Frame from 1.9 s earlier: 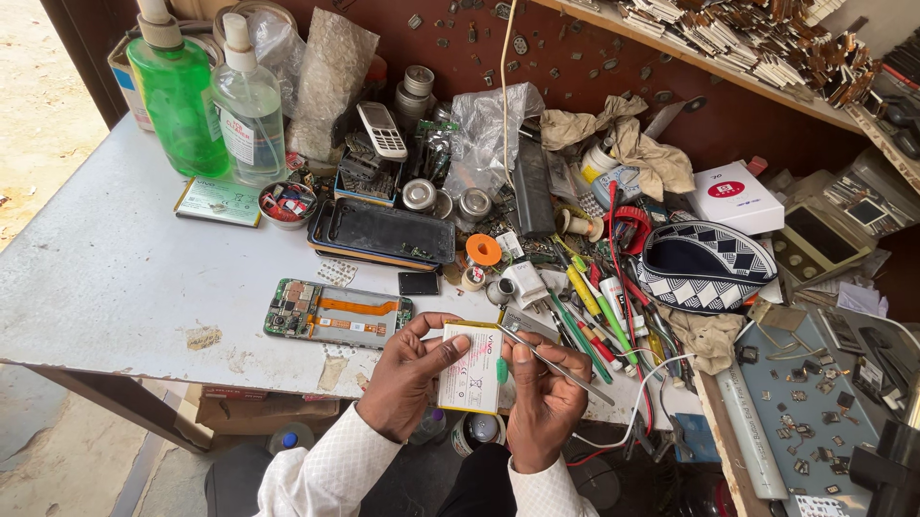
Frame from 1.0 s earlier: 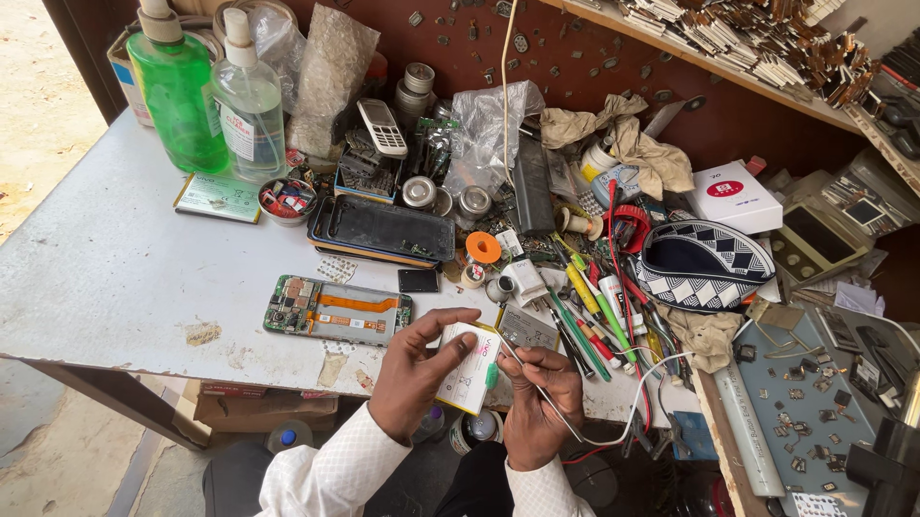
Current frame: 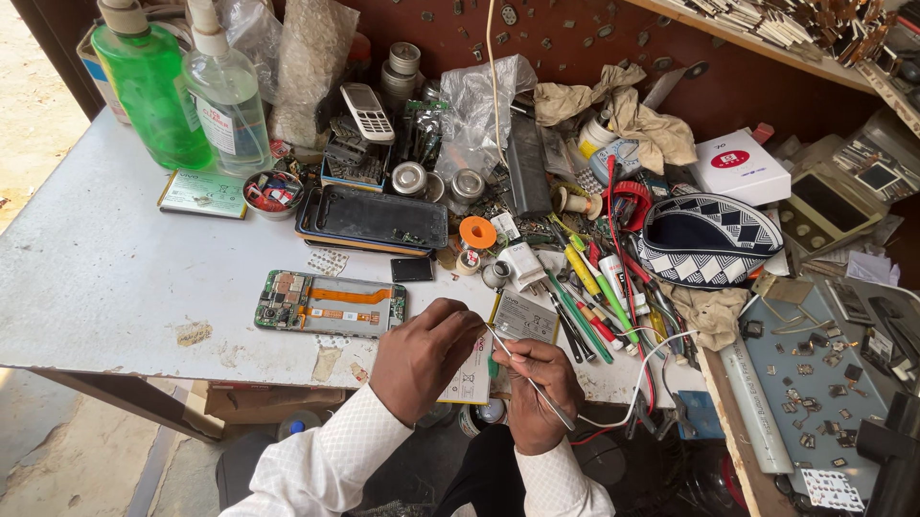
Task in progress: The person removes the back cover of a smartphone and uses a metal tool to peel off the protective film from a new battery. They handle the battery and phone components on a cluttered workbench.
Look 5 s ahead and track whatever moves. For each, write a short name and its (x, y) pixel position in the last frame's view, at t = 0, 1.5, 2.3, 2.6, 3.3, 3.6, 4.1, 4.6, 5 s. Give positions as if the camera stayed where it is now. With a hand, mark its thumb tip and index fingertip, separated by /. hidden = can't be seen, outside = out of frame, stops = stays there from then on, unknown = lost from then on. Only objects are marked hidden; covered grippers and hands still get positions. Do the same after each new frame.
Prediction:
white phone battery with yellow taped edges: (469, 371) (473, 391) (477, 366) (491, 360) (522, 343) (520, 335) (509, 331) stops
metal tweezers: (530, 378) (520, 345) (540, 335) (558, 328) (543, 432) (538, 438) (516, 432) stops
left hand: (474, 340)/(476, 321) (468, 356)/(469, 326) (441, 295)/(450, 292) (425, 290)/(431, 291) (376, 287)/(418, 291) (450, 334)/(462, 308) (448, 339)/(443, 333) (451, 355)/(454, 340) (448, 360)/(445, 347)
right hand: (505, 360)/(518, 358) (474, 358)/(475, 353) (500, 348)/(495, 342) (518, 344)/(515, 345) (529, 365)/(522, 366) (514, 371)/(513, 369) (498, 371)/(494, 364) (497, 371)/(499, 358) (494, 366)/(497, 354)

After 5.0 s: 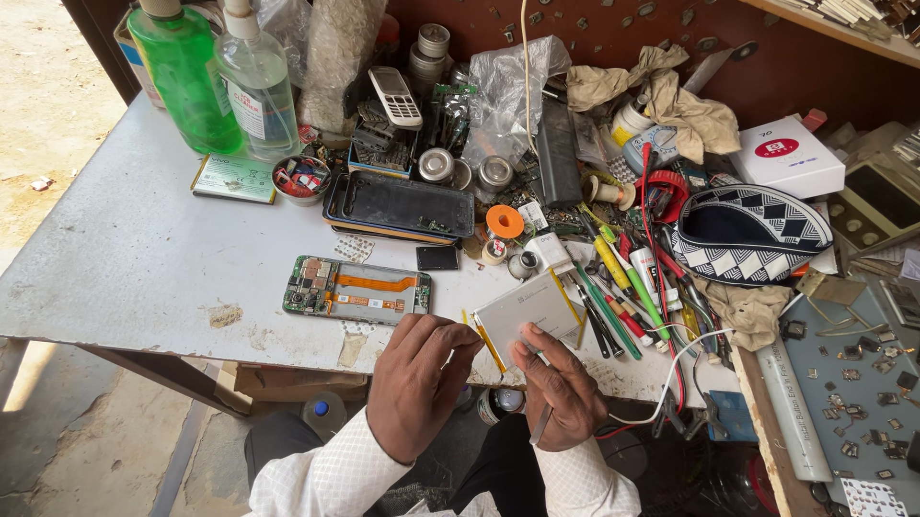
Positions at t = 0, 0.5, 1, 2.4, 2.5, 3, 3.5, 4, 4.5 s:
white phone battery with yellow taped edges: (528, 320) (518, 339) (524, 355) (519, 364) (520, 364) (522, 357) (521, 353) (513, 381) (527, 365)
metal tweezers: (542, 424) (556, 362) (567, 309) (552, 342) (553, 342) (554, 346) (549, 342) (559, 355) (571, 347)
left hand: (472, 350)/(469, 337) (478, 331)/(478, 319) (503, 348)/(515, 338) (489, 324)/(487, 320) (504, 328)/(501, 325) (514, 332)/(507, 320) (504, 325)/(507, 312) (495, 346)/(497, 343) (508, 339)/(501, 325)
right hand: (517, 358)/(521, 346) (542, 338)/(541, 320) (541, 334)/(530, 315) (527, 352)/(525, 330) (528, 352)/(532, 327) (530, 343)/(538, 316) (527, 341)/(535, 315) (521, 368)/(520, 351) (535, 346)/(537, 325)

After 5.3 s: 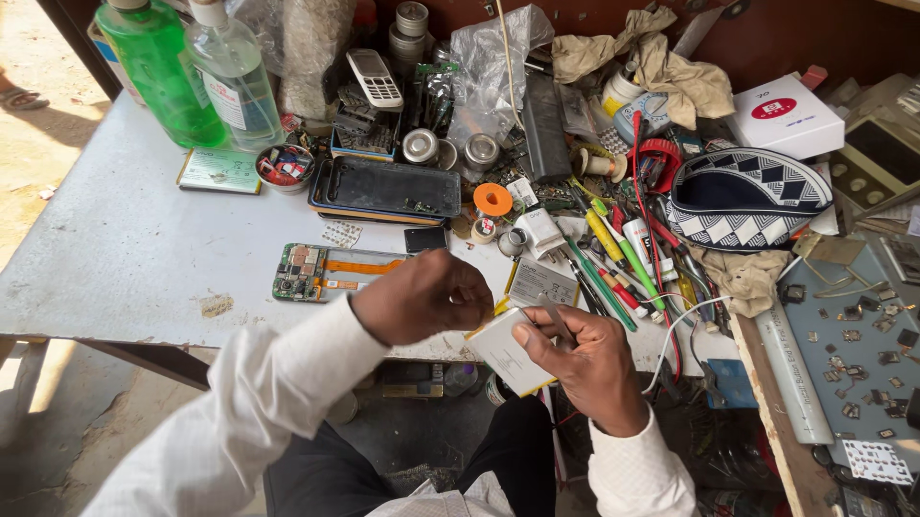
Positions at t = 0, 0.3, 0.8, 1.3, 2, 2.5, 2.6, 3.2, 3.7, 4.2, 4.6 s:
white phone battery with yellow taped edges: (513, 352) (518, 358) (518, 344) (521, 360) (525, 352) (520, 343) (521, 339) (528, 335) (504, 339) (499, 334) (500, 357)
metal tweezers: (558, 322) (565, 326) (563, 322) (565, 330) (569, 326) (566, 323) (563, 316) (597, 312) (587, 335) (553, 342) (577, 332)
left hand: (473, 324)/(481, 315) (488, 311)/(492, 312) (487, 316)/(493, 301) (480, 330)/(482, 327) (486, 328)/(487, 311) (491, 319)/(493, 294) (487, 318)/(488, 301) (487, 306)/(455, 268) (504, 325)/(512, 311) (510, 338)/(519, 314) (510, 344)/(518, 326)
right hand: (523, 336)/(520, 321) (526, 337)/(522, 322) (525, 327)/(525, 309) (530, 343)/(523, 329) (533, 332)/(529, 314) (531, 323)/(533, 308) (528, 321)/(534, 305) (558, 316)/(548, 309) (535, 326)/(550, 295) (538, 330)/(545, 313) (540, 338)/(540, 336)

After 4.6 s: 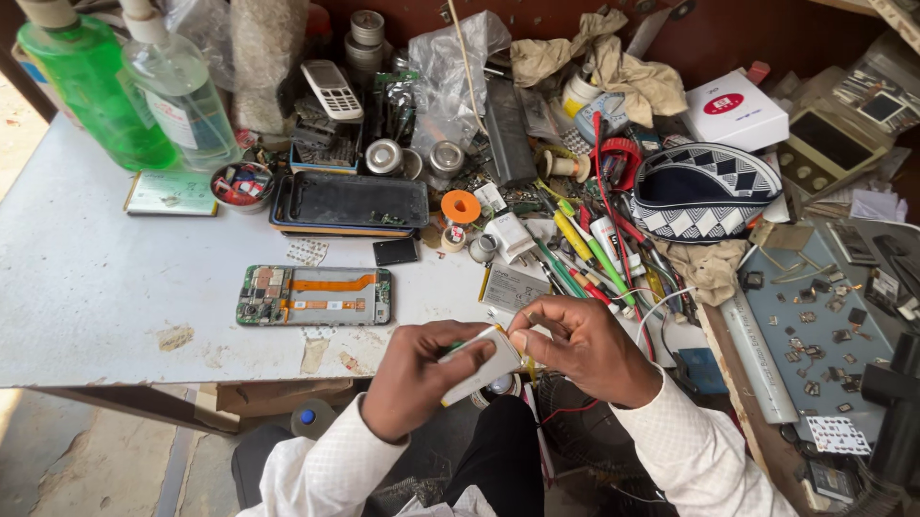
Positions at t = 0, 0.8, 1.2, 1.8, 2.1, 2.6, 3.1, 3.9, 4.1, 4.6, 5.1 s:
white phone battery with yellow taped edges: (479, 365) (483, 334) (477, 345) (476, 353) (477, 358) (477, 370) (468, 367) (474, 353) stops
metal tweezers: (553, 334) (595, 312) (579, 319) (563, 309) (550, 311) (553, 308) (540, 319) (521, 327) (522, 332) (517, 339) (576, 348)
left hand: (488, 351)/(494, 332) (510, 382)/(523, 348) (489, 345)/(484, 320) (481, 338)/(481, 321) (484, 340)/(485, 331) (483, 349)/(484, 337) (491, 359)/(472, 348) (491, 357)/(475, 339) (488, 364)/(474, 341) (489, 364)/(474, 348) (487, 326)/(483, 314)
right hand: (518, 342)/(517, 340) (531, 331)/(530, 307) (521, 339)/(512, 316) (511, 318)/(513, 307) (510, 320)/(514, 313) (512, 329)/(507, 324) (506, 342)/(504, 338) (497, 337)/(496, 335) (494, 343)/(497, 343) (499, 345)/(500, 347) (529, 343)/(545, 296)

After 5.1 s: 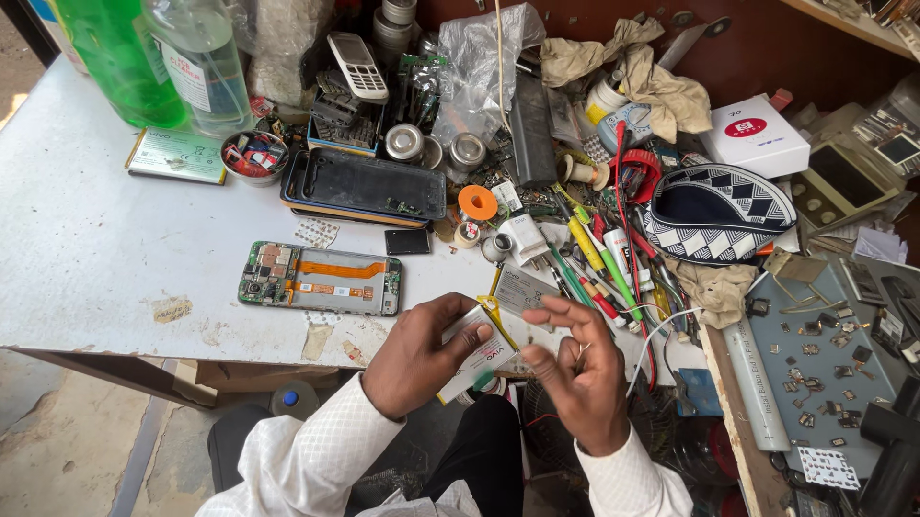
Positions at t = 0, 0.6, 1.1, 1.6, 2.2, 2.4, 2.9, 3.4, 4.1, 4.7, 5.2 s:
white phone battery with yellow taped edges: (474, 355) (461, 373) (467, 379) (459, 388) (455, 387) (454, 391) (449, 396) (444, 391) (453, 399) (476, 357) (512, 347)
metal tweezers: (579, 358) (553, 337) (540, 350) (507, 347) (502, 343) (492, 345) (497, 347) (510, 329) (541, 310) (497, 322) (497, 322)
left hand: (492, 327)/(488, 314) (481, 358)/(483, 347) (484, 351)/(472, 344) (471, 359)/(465, 356) (470, 350)/(459, 348) (475, 351)/(463, 346) (472, 358)/(454, 355) (472, 370)/(464, 358) (466, 381)/(470, 372) (466, 368)/(470, 354) (482, 377)/(498, 350)
right hand: (532, 348)/(552, 302) (513, 360)/(507, 332) (505, 351)/(523, 311) (495, 351)/(513, 306) (492, 348)/(510, 307) (491, 346)/(506, 311) (487, 356)/(507, 314) (491, 368)/(489, 322) (506, 346)/(507, 307) (522, 332)/(520, 300) (509, 367)/(516, 361)

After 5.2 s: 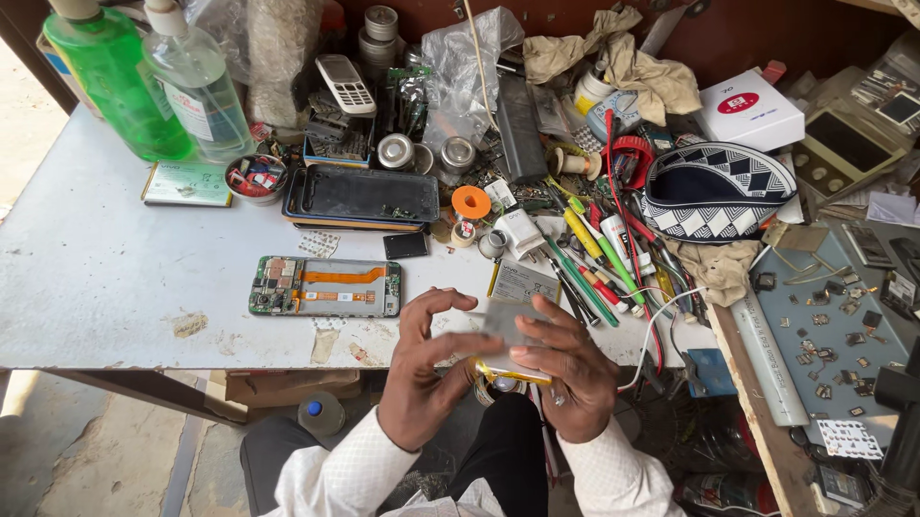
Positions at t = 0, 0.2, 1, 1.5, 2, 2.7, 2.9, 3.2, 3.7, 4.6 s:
white phone battery with yellow taped edges: (515, 339) (533, 328) (525, 332) (532, 332) (533, 327) (517, 366) (519, 368) (519, 371) (515, 378) (465, 325)
metal tweezers: (476, 313) (476, 313) (476, 313) (476, 313) (476, 313) (476, 313) (476, 313) (476, 313) (476, 313) (517, 322)
left hand: (488, 371)/(500, 342) (477, 396)/(472, 322) (479, 382)/(484, 362) (490, 384)/(489, 361) (484, 374)/(502, 355) (482, 357)/(488, 361) (479, 359)/(486, 359) (481, 351)/(486, 352) (472, 383)/(477, 371) (432, 364)/(449, 360)
right hand: (514, 359)/(519, 352) (535, 356)/(523, 345) (517, 371)/(513, 361) (519, 373)/(518, 362) (530, 357)/(537, 346) (497, 380)/(518, 330) (501, 380)/(518, 336) (497, 377)/(512, 334) (505, 375)/(516, 359) (543, 338)/(537, 321)

